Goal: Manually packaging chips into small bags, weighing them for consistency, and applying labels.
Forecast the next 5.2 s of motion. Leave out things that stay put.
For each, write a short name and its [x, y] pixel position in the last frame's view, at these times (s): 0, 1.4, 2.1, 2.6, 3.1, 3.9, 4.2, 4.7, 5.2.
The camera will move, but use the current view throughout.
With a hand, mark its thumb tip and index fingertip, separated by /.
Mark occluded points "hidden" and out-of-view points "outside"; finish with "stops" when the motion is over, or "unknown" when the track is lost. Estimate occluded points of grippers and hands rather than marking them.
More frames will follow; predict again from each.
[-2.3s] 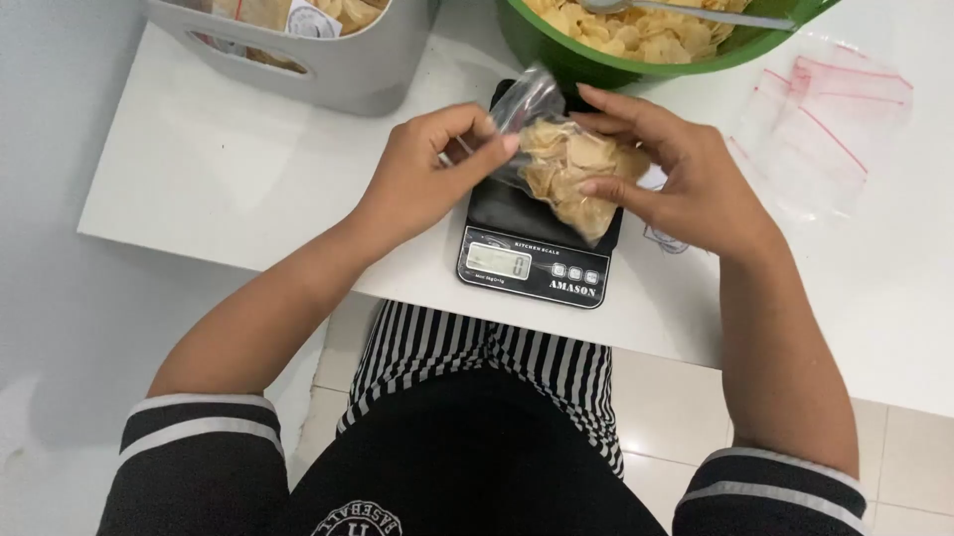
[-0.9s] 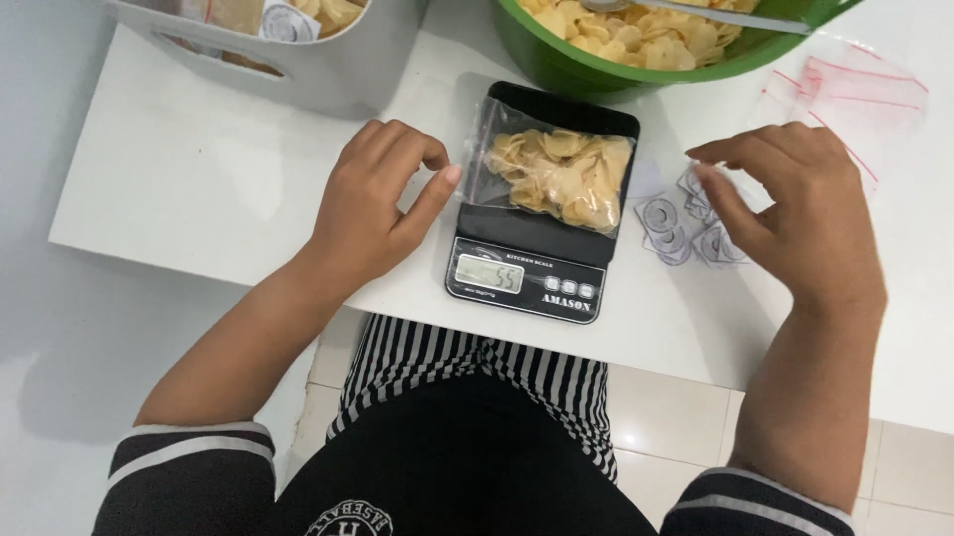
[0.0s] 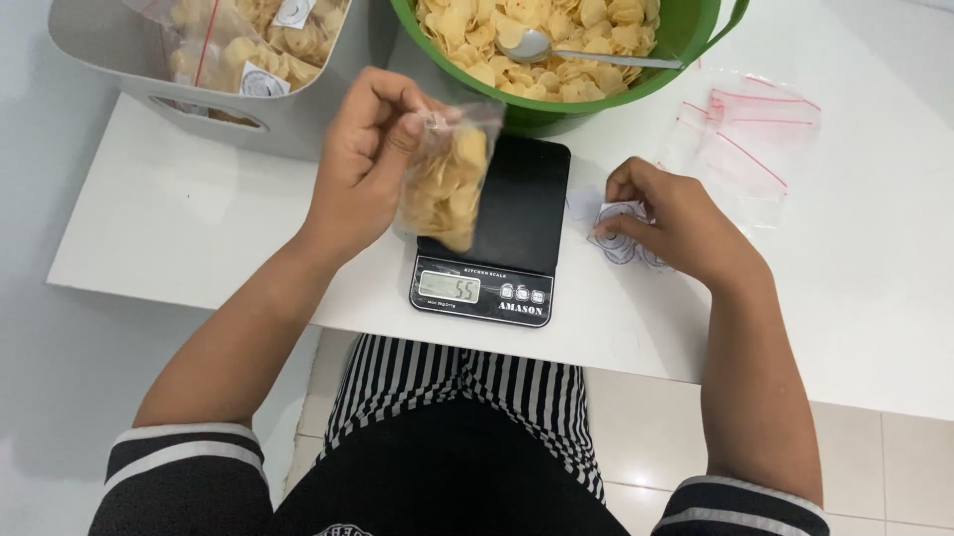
clear zip bag of chips: [449, 176] [479, 201] [487, 168] [484, 171] [486, 171] [482, 176] [487, 193] [482, 205] [491, 215]
white paper label: [619, 217] [507, 137] [510, 142] [489, 195] [482, 199] [480, 206] [480, 224] [482, 225] [489, 224]
left hand: [418, 115]/[423, 115] [494, 164]/[498, 165] [500, 240]/[475, 87] [499, 229]/[485, 103] [511, 234]/[499, 112] [500, 214]/[496, 130] [501, 196]/[510, 145] [494, 174]/[498, 142] [502, 174]/[509, 146]
right hand: [602, 231]/[615, 207] [496, 127]/[523, 111] [527, 141]/[534, 126] [501, 183]/[495, 191] [495, 196]/[497, 184] [513, 157]/[512, 110] [533, 149]/[535, 130] [494, 173]/[492, 148] [517, 177]/[516, 157]

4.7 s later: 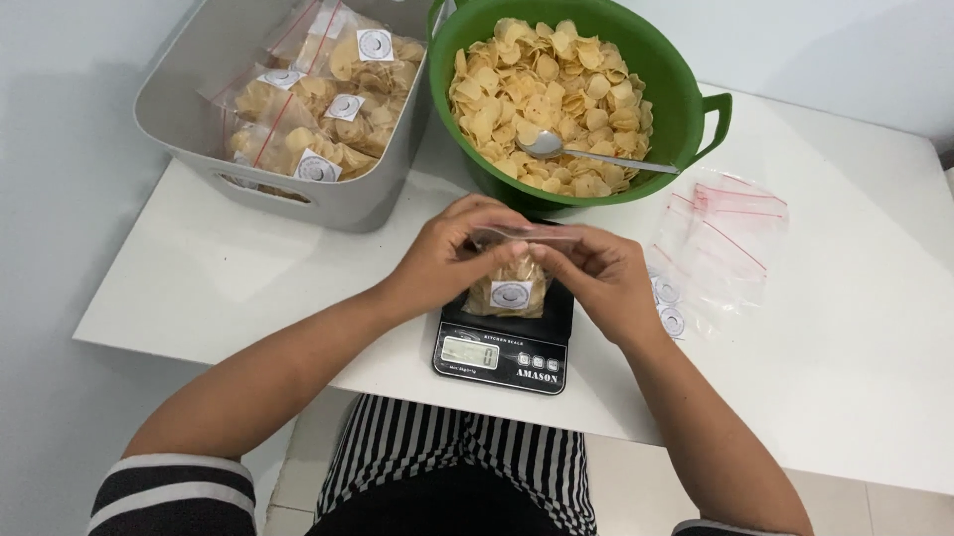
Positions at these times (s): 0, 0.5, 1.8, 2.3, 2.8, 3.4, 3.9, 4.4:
left hand: [523, 251]/[526, 223] [527, 249]/[533, 226] [526, 234]/[529, 223] [512, 216]/[513, 209] [524, 227]/[526, 222] [513, 220]/[516, 218] [500, 211]/[496, 211] [505, 216]/[500, 217]
right hand: [524, 250]/[521, 228] [539, 252]/[538, 235] [540, 237]/[540, 235] [553, 226]/[552, 226] [541, 233]/[541, 234] [542, 234]/[540, 233] [547, 229]/[542, 215] [538, 230]/[539, 228]

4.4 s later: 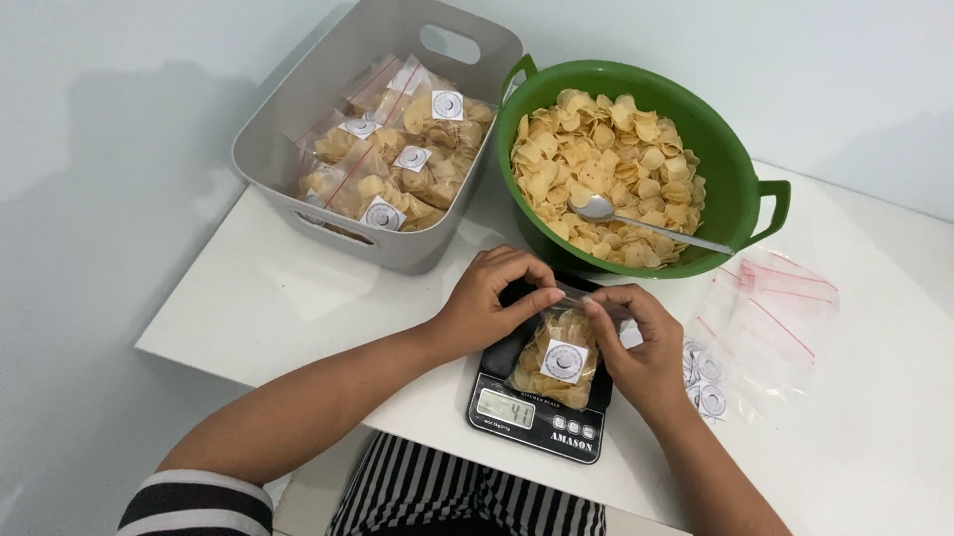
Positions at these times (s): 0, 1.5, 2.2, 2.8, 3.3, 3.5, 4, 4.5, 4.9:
clear zip bag of chips: [558, 354] [411, 103] [424, 145] stops
white paper label: [563, 360] [412, 110] [434, 147] [432, 138] stops
clear zip bag: hidden hidden hidden hidden [717, 308] [734, 316] [600, 369] [589, 312] [590, 317]
left hand: [559, 287]/[553, 286] [360, 67]/[359, 65] [373, 139]/[374, 153] [548, 279]/[547, 280] [590, 329]/[585, 327] [594, 321]/[593, 321] [585, 414]/[617, 317] [565, 291]/[564, 267] [574, 324]/[558, 320]
right hand: [588, 302]/[589, 299] [414, 135]/[425, 61] [466, 166]/[445, 116] [704, 245]/[685, 228] [728, 314]/[737, 277] [736, 321]/[751, 289] [593, 370]/[600, 359] [551, 390]/[557, 355] [572, 334]/[576, 325]

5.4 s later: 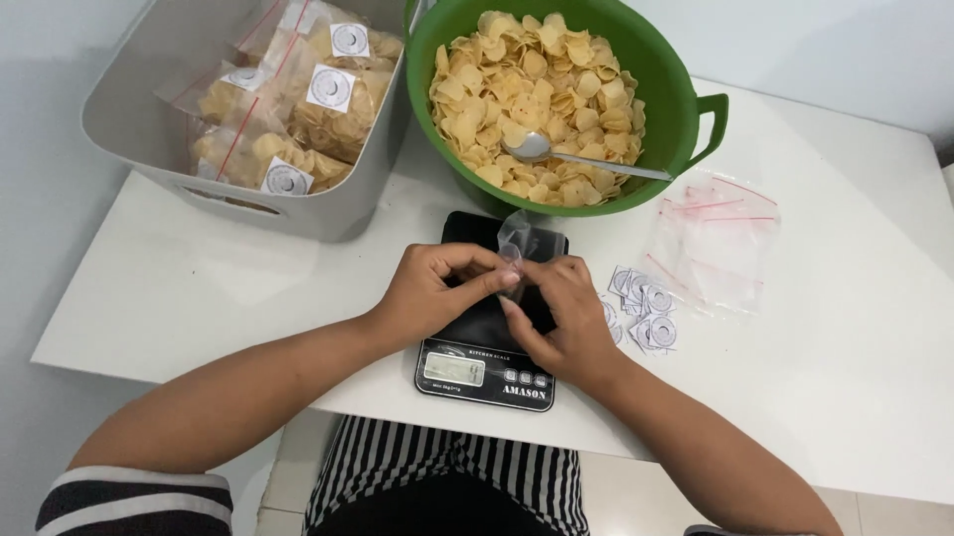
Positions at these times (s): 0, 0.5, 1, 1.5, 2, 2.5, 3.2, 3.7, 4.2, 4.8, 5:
clear zip bag: [522, 256] [524, 257] [527, 260] [527, 270] [511, 297] [518, 232] [527, 67] [544, 64] [551, 64] [529, 37] [528, 42]
metal spoon: [581, 159] [581, 159] [581, 159] [581, 159] [581, 159] [581, 159] [577, 150] [622, 97] [610, 105] [623, 95] [682, 72]
left hand: [512, 273]/[512, 272] [509, 276]/[506, 250] [513, 298]/[517, 253] [497, 287]/[523, 264] [520, 319]/[510, 257] [542, 269]/[530, 169] [525, 116]/[531, 17] [551, 75]/outside [558, 76]/[554, 10] [555, 47]/outside [553, 52]/outside
right hand: [506, 302]/[512, 264] [522, 276]/[532, 245] [509, 305]/[501, 273] [560, 268]/[544, 248] [539, 286]/[531, 260] [494, 267]/[529, 219] [601, 159]/[597, 158] [652, 82]/[673, 57] [669, 62]/[643, 63] [701, 57]/[680, 51] [783, 28]/[763, 21]

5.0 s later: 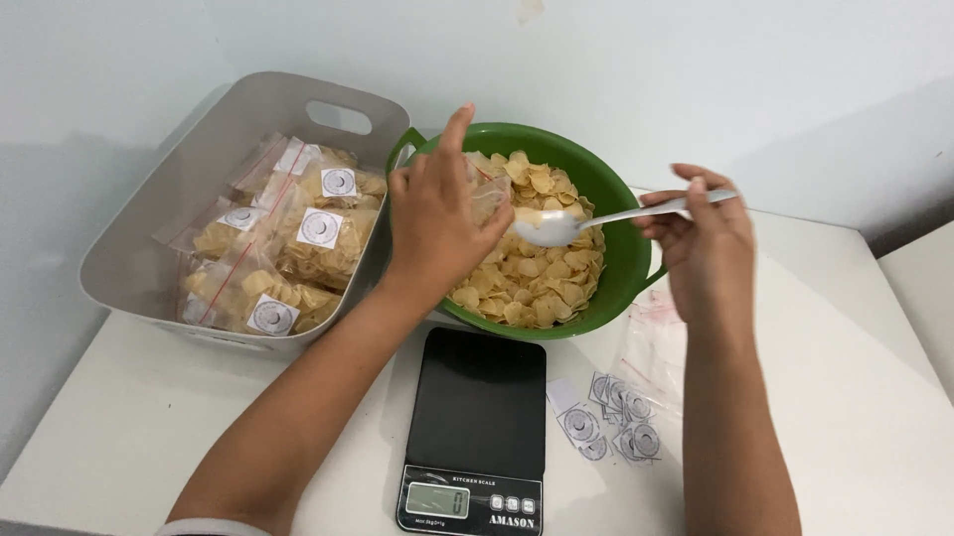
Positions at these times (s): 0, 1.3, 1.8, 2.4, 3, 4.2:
clear zip bag: [484, 194] [500, 209] [499, 206] [499, 212] [494, 196] [496, 198]
metal spoon: [619, 216] [563, 244] [570, 239] [646, 211] [598, 219] [568, 231]
left hand: [507, 198]/[469, 113] [521, 217]/[497, 137] [510, 218]/[495, 133] [504, 240]/[509, 136] [512, 206]/[486, 125] [513, 211]/[487, 128]
right hand: [696, 181]/[680, 173] [600, 206]/[583, 221] [625, 200]/[611, 200] [737, 177]/[726, 173] [646, 186]/[638, 186] [616, 195]/[603, 199]

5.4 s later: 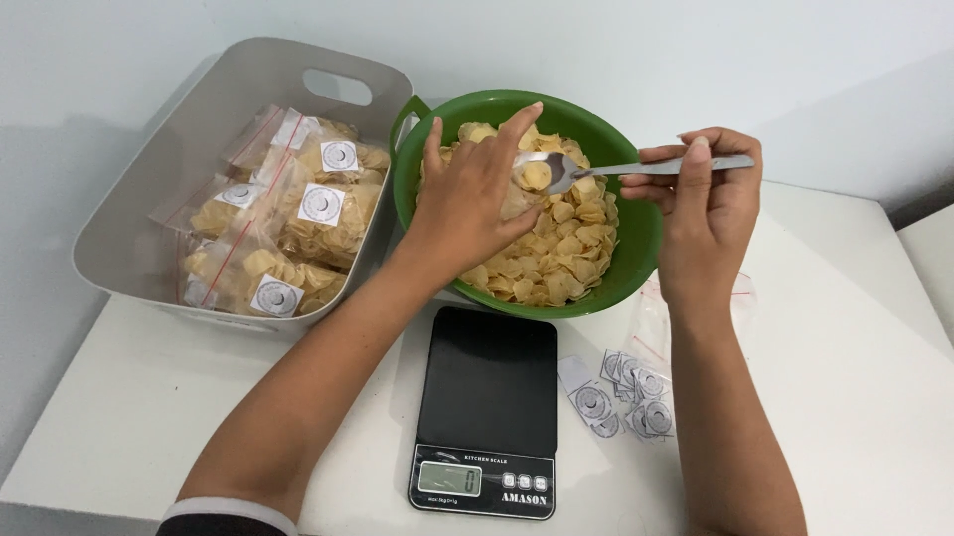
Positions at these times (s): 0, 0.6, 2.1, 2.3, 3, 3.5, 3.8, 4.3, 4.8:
clear zip bag: [516, 191] [521, 182] [487, 152] [492, 161] [513, 187] [517, 187] [517, 185] [511, 177] [496, 164]
metal spoon: [623, 170] [613, 169] [571, 219] [599, 213] [642, 171] [577, 205] [562, 226] [560, 229] [578, 215]
left hand: [536, 209]/[535, 106] [546, 200]/[529, 103] [508, 165]/[463, 66] [501, 185]/[473, 74] [524, 214]/[509, 159] [527, 212]/[508, 165] [525, 207]/[506, 160] [533, 193]/[503, 152] [523, 179]/[486, 136]
right hand: [708, 147]/[696, 140] [672, 172]/[659, 162] [630, 175]/[618, 188] [664, 166]/[652, 176] [748, 159]/[729, 157] [617, 180]/[598, 187] [607, 190]/[585, 205] [603, 189]/[588, 203] [640, 176]/[617, 187]

